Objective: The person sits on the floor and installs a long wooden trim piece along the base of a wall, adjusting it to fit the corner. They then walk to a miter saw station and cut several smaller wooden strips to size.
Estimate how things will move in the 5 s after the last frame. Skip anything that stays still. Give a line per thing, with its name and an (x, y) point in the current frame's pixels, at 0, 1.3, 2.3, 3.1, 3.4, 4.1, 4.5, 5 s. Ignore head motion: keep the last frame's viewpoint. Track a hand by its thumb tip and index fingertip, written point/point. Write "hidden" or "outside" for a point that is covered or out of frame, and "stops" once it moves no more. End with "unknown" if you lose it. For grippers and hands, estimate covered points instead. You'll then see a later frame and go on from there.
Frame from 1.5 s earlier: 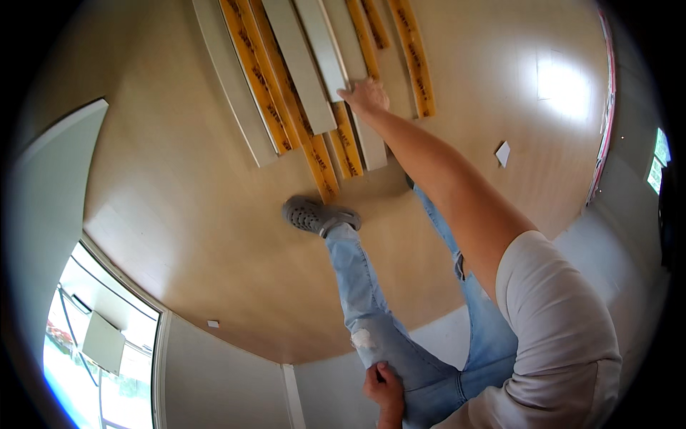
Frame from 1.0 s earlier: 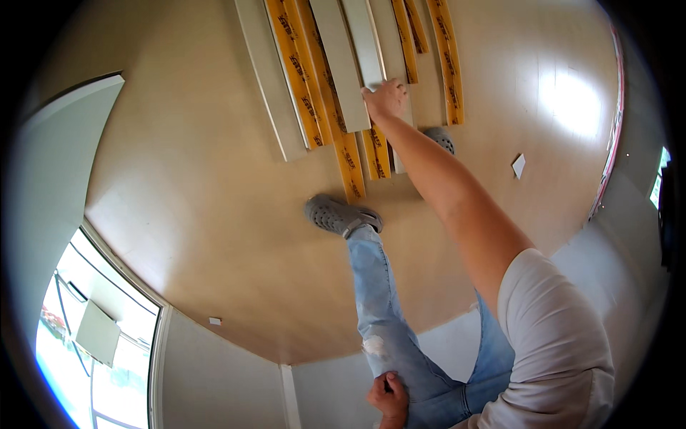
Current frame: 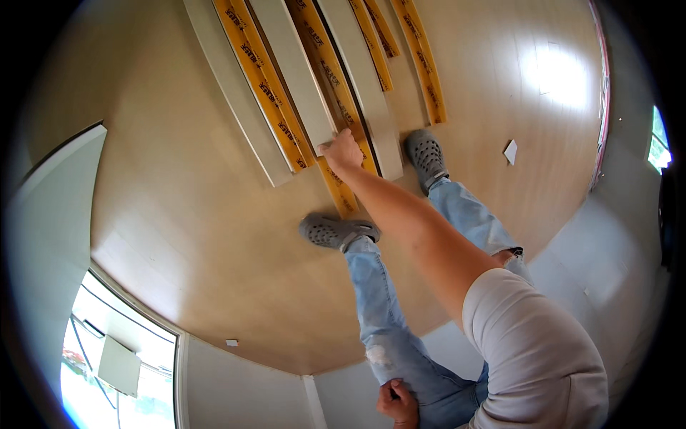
pair of long beige trim boards with orange backing: (287, 54) (321, 50) hidden hidden hidden hidden hidden hidden
left hand: (395, 380)/(399, 381) (405, 373)/(407, 375) (589, 371)/(528, 301) unknown
right hand: (322, 148)/(341, 138) (376, 177)/(390, 177) (539, 410)/(529, 379) unknown

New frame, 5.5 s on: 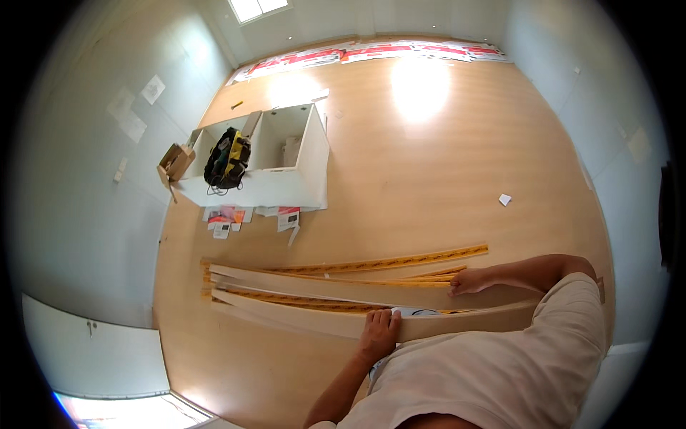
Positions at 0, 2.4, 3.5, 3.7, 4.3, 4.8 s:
pair of long beige trim boards with orange backing: (397, 325) hidden (86, 412) (97, 413) (114, 405) (135, 404)
long beige trim board: (397, 294) (269, 309) (158, 323) (146, 334) (137, 362) (132, 363)
right hand: (448, 294)/(460, 293) (316, 320)/(321, 325) (179, 306)/(182, 309) (161, 308)/(167, 313) (137, 338)/(142, 342) (127, 347)/(131, 351)

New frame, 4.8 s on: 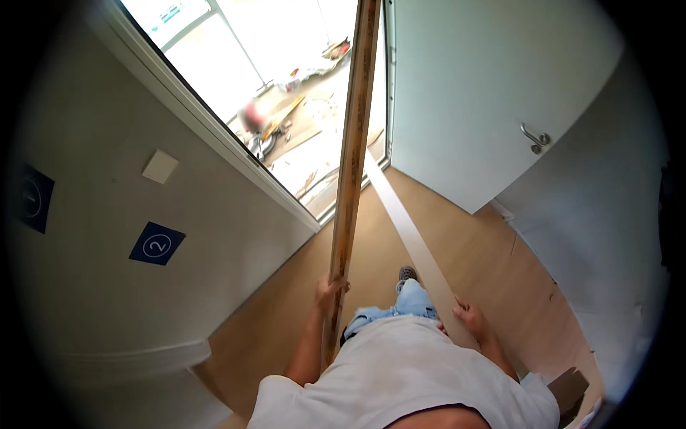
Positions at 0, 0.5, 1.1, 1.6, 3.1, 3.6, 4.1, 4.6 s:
pair of long beige trim boards with orange backing: (350, 177) (304, 141) (241, 85) (217, 56) (216, 50) (259, 15) (307, 30) (313, 55)
long beige trim board: (429, 273) (422, 183) (344, 49) (318, 25) (288, 30) (296, 27) (306, 38) (318, 50)
left hand: (343, 279)/(345, 279) (330, 273)/(332, 275) (273, 153)/(278, 156) (256, 102)/(260, 106) (210, 38)/(212, 45) (262, 17)/(259, 23) (314, 24)/(302, 28) (279, 80)/(273, 87)
right hand: (455, 310)/(445, 302) (437, 190)/(427, 185) (371, 74)/(368, 70) (334, 41)/(330, 39) (293, 20)/(288, 23) (294, 31)/(289, 37) (305, 38)/(299, 42) (322, 46)/(314, 48)

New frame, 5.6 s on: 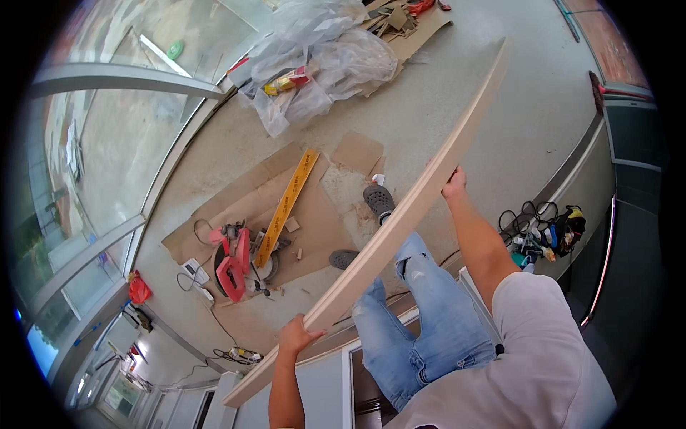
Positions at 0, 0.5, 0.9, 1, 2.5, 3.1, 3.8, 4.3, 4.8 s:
pair of long beige trim boards with orange backing: (391, 236) (335, 219) (312, 226) (308, 231) (290, 274) (300, 231) (292, 272) (295, 249) (290, 244)
long beige trim board: (394, 225) (361, 206) (333, 199) (331, 195) (313, 195) (307, 202) (321, 162) (333, 154) (336, 153)
short beige board with orange backing: (286, 206) (286, 206) (283, 212) (280, 204) (293, 154) stops
left hand: (326, 332)/(306, 321) (362, 224)/(350, 217) (355, 199)/(347, 189) (353, 197)/(345, 185) (265, 263)/(258, 267) (255, 255)/(253, 253) (273, 276)/(265, 281) (271, 285)/(263, 288) (272, 283)/(269, 283)
right hand: (455, 162)/(442, 156) (409, 137)/(403, 133) (300, 188)/(288, 190) (299, 180)/(290, 181) (332, 193)/(321, 189) (325, 189)/(317, 185) (341, 161)/(332, 157) (355, 153)/(342, 148) (356, 154)/(342, 150)

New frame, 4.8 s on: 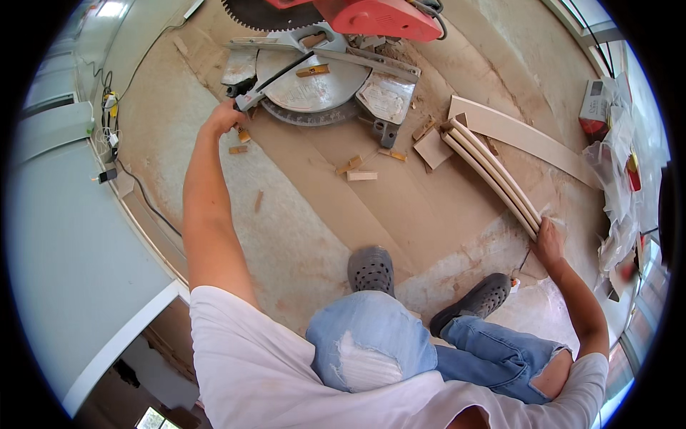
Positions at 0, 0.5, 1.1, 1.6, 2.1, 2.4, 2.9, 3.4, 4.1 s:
pair of long beige trim boards with orange backing: (525, 214) (529, 218) (531, 226) (538, 228) (546, 231) (547, 226) (531, 186) stops
long beige trim board: (531, 209) (528, 211) (528, 207) (533, 200) (534, 202) (535, 198) (544, 190) (488, 195) (484, 187)
red miter saw: (316, 59) (317, 59) (313, 63) (320, 58) (320, 58) (320, 58) (310, 63) (291, 63) (289, 55)
small orange trim offcut: (313, 71) (313, 71) (313, 71) (313, 71) (359, 74) hidden hidden hidden hidden
left hand: (247, 119)/(245, 112) (312, 140)/(304, 149) (374, 123)/(371, 141) (346, 116)/(320, 119) (371, 80)/(357, 74) (417, 116)/(406, 98) (371, 141)/(361, 146) (333, 156)/(319, 154) (365, 193)/(354, 174)
right hand: (534, 241)/(541, 222) (532, 242)/(539, 225) (530, 239)/(539, 223) (531, 230)/(544, 214) (529, 230)/(542, 206) (533, 225)/(543, 204) (548, 212)/(557, 199) (490, 205)/(501, 198) (458, 172)/(471, 163)

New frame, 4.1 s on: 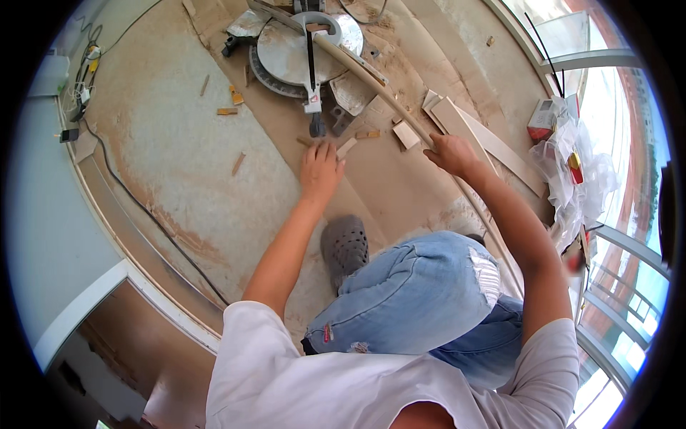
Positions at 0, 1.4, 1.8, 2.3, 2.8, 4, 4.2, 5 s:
long beige trim board: (450, 166) (408, 117) (400, 111) (399, 118) (391, 110) (387, 99) (391, 101) (435, 151)
red miter saw: (305, 45) (305, 45) (305, 45) (305, 45) (302, 26) (309, 31) (317, 31) (311, 35)
left hand: (344, 166)/(336, 147) (353, 73)/(357, 68) (349, 74)/(356, 67) outside outside outside outside outside
right hand: (429, 153)/(439, 147) (368, 89)/(373, 83) (362, 84)/(369, 78) (366, 84)/(365, 88) (361, 81)/(360, 86) (362, 78)/(363, 81) (363, 78)/(365, 81) (358, 80)/(357, 82)

